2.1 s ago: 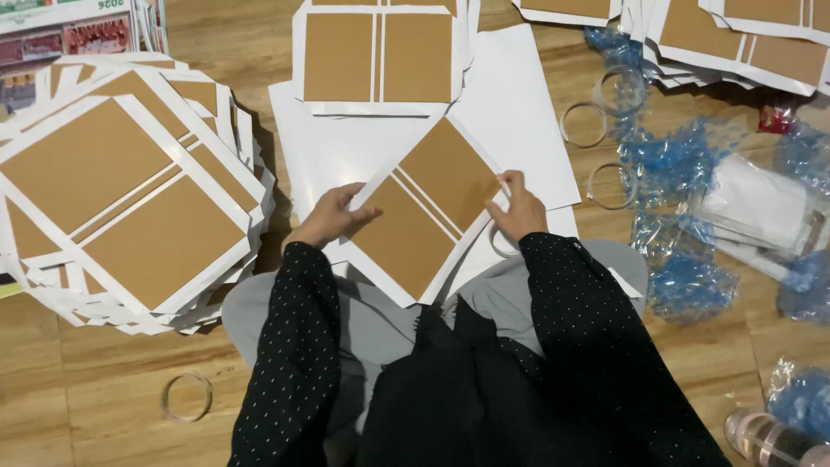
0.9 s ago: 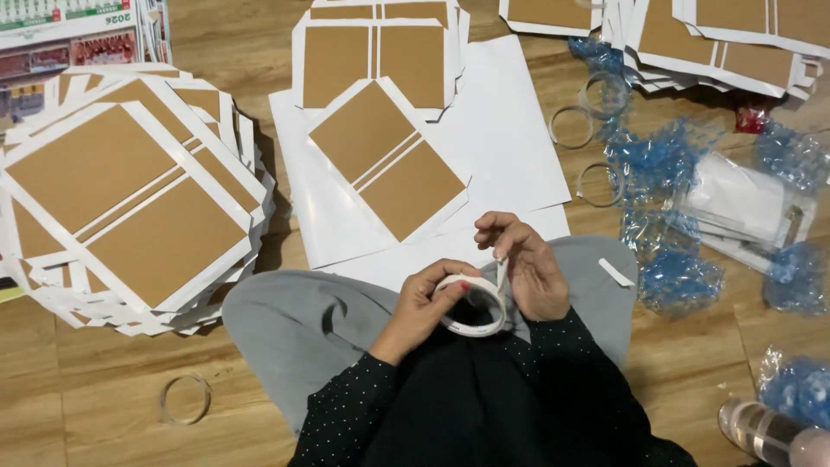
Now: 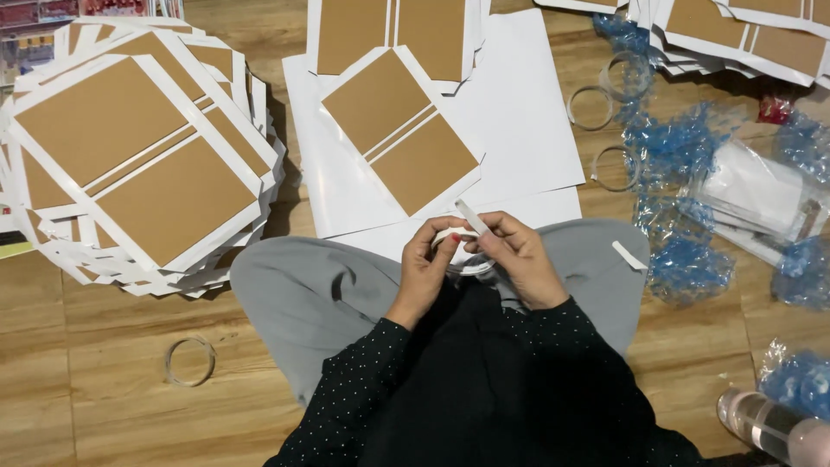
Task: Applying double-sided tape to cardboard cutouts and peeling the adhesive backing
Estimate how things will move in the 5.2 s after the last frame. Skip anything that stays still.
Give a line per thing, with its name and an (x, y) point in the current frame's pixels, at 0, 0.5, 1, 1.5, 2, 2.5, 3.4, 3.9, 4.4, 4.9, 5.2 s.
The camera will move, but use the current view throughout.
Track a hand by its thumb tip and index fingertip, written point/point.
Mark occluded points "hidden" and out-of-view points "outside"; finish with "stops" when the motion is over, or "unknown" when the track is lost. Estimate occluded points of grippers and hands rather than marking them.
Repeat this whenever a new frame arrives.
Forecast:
white double-sided tape roll: (463, 252) (478, 241) (484, 230) (465, 216) (465, 216) (465, 216) (509, 178) (510, 188) stops
left hand: (461, 236)/(467, 222) (449, 226)/(445, 227) (407, 211)/(402, 199) (417, 214)/(419, 204) (420, 217)/(419, 206) (424, 218)/(419, 206) (417, 209)/(420, 198) (413, 207)/(420, 195) (414, 208)/(422, 196) (442, 208)/(456, 187) (457, 204)/(475, 179)
right hand: (482, 234)/(469, 222) (463, 227)/(460, 227) (458, 214)/(460, 206) (437, 208)/(439, 203) (437, 208)/(439, 205) (438, 207)/(441, 205) (480, 178)/(483, 171) stops

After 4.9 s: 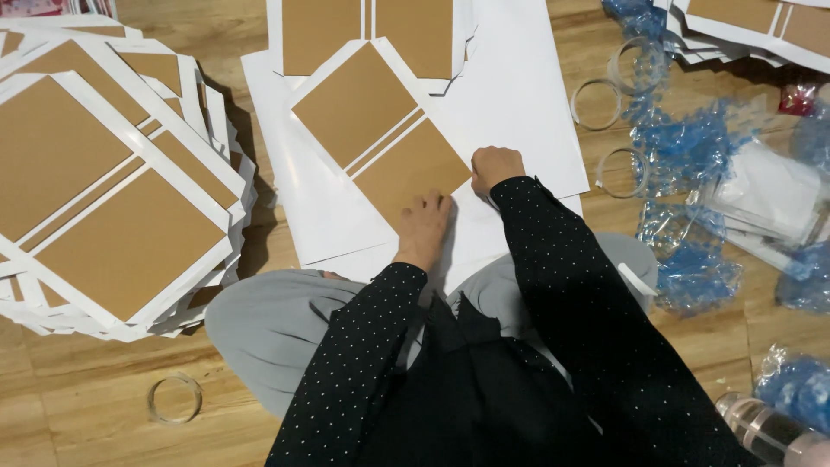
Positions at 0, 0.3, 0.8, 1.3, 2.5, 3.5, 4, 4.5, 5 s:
brown cardboard cutout with white border: (384, 141) (384, 141) (384, 141) (384, 141) (384, 132) (394, 187) (394, 187) (396, 156) (383, 132)
white double-sided tape roll: (507, 197) (509, 197) (529, 150) (492, 243) hidden (481, 422) (451, 325) (491, 224) (479, 246)
left hand: (432, 227)/(446, 202) (448, 218)/(467, 190) (450, 213)/(459, 192) (456, 225)/(459, 182) (414, 102)/(423, 109) (496, 393)/(501, 385) (444, 296)/(444, 294) (375, 225)/(363, 225) (350, 179)/(332, 176)
right hand: (479, 175)/(482, 180) (477, 181)/(483, 178) (479, 150)/(476, 151) (478, 175)/(478, 201) (437, 255)/(452, 251) (548, 343)/(493, 375) (478, 318)/(467, 289) (461, 196)/(478, 163) (450, 210)/(465, 175)

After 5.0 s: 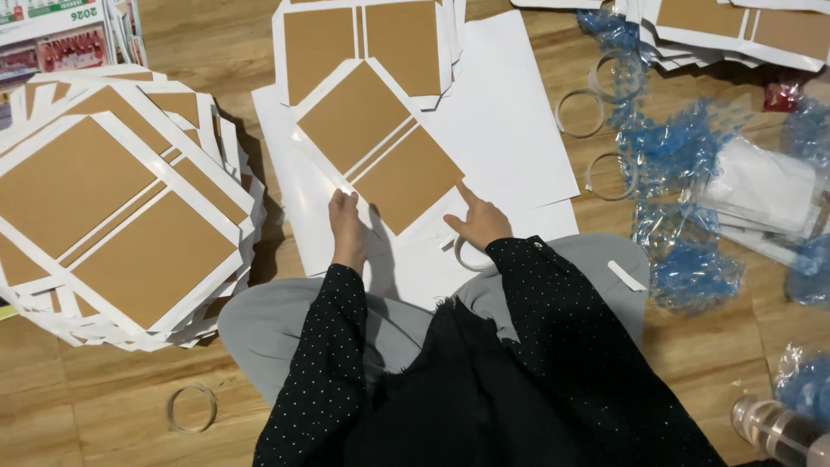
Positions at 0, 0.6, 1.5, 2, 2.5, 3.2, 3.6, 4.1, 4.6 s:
white double-sided tape roll: (476, 250) (452, 242) (449, 238) (447, 234) (447, 232) (448, 231) (448, 229) (465, 208) (491, 191)
left hand: (352, 193)/(336, 192) (421, 233)/(418, 230) (393, 235)/(393, 226) (392, 234)/(393, 226) (393, 234)/(393, 226) (401, 235)/(395, 225) (401, 233)/(394, 221) (388, 222)/(391, 210) (387, 222)/(391, 212)
right hand: (445, 217)/(460, 184) (429, 232)/(429, 223) (414, 227)/(421, 222) (415, 225)/(419, 222) (416, 224)/(416, 213) (418, 223)/(417, 216) (415, 223)/(420, 213) (433, 207)/(442, 199) (463, 187)/(464, 185)

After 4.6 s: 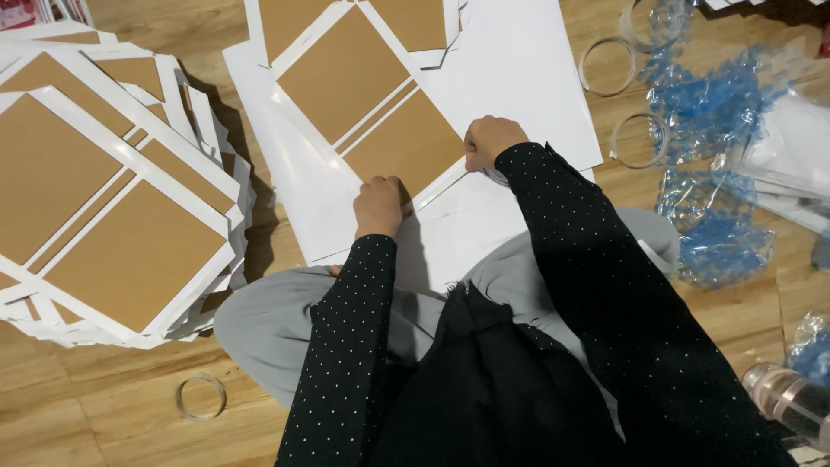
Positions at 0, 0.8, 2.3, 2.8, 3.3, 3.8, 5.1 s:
white double-sided tape roll: (503, 166) (497, 168) hidden (517, 136) (536, 73) (500, 197) (498, 254)
left hand: (388, 203)/(392, 191) (388, 205)/(392, 189) (456, 212)/(465, 168) (460, 212)/(466, 170) (450, 206)/(461, 168) (424, 186)/(403, 154) (459, 190)/(459, 177)
right hand: (471, 163)/(473, 160) (474, 153)/(474, 148) (474, 155)/(478, 155) (474, 156)/(472, 159) (481, 88)/(481, 90) (451, 133)/(473, 125) (484, 217)/(478, 187)

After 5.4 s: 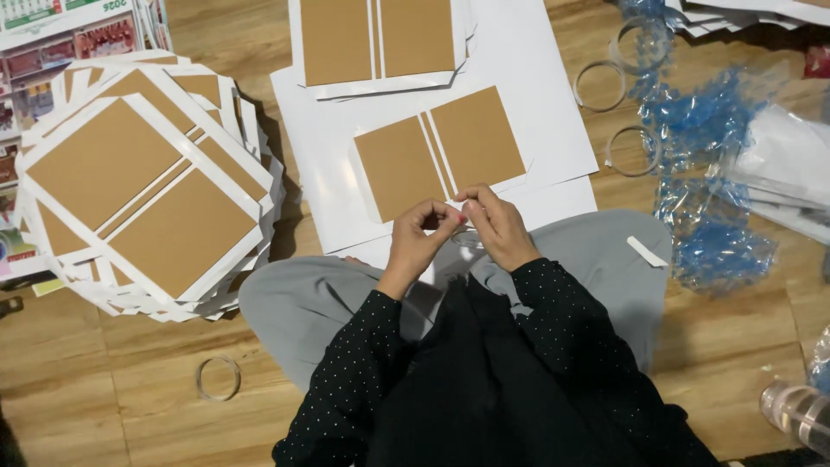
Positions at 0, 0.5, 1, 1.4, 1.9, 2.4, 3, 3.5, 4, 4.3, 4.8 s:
white double-sided tape roll: (477, 243) (468, 249) (435, 239) (435, 237) (434, 233) (435, 231) (488, 213) (542, 194) (556, 195) stops
left hand: (464, 218)/(460, 215) (391, 231)/(370, 207) (385, 228)/(385, 218) (382, 230)/(385, 217) (381, 230)/(383, 220) (386, 233)/(385, 223) (384, 223)/(381, 207) (389, 225)/(381, 207) (392, 227)/(384, 215) stops
right hand: (472, 205)/(459, 201) (445, 231)/(448, 231) (402, 223)/(405, 223) (402, 225)/(405, 223) (401, 224)/(404, 223) (406, 219)/(408, 223) (403, 227)/(406, 214) (505, 185)/(515, 175) (531, 180)/(533, 176) stops

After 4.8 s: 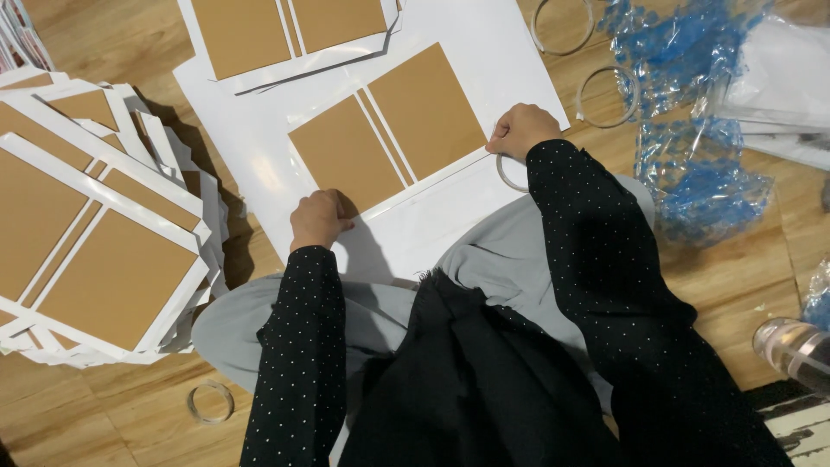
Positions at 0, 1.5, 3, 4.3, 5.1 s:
brown cardboard cutout with white border: (385, 136) (385, 136) (385, 136) (361, 158) (11, 322)
white double-sided tape roll: (521, 169) (518, 174) (527, 125) (481, 206) (460, 229)
left hand: (349, 226)/(339, 216) (475, 219)/(457, 175) (456, 197)/(465, 160) (344, 199)/(329, 200) (257, 261)/(188, 238)
right hand: (492, 146)/(496, 144) (499, 144)/(501, 146) (474, 130)/(469, 132) (450, 176)/(458, 161) (431, 187)/(416, 187)

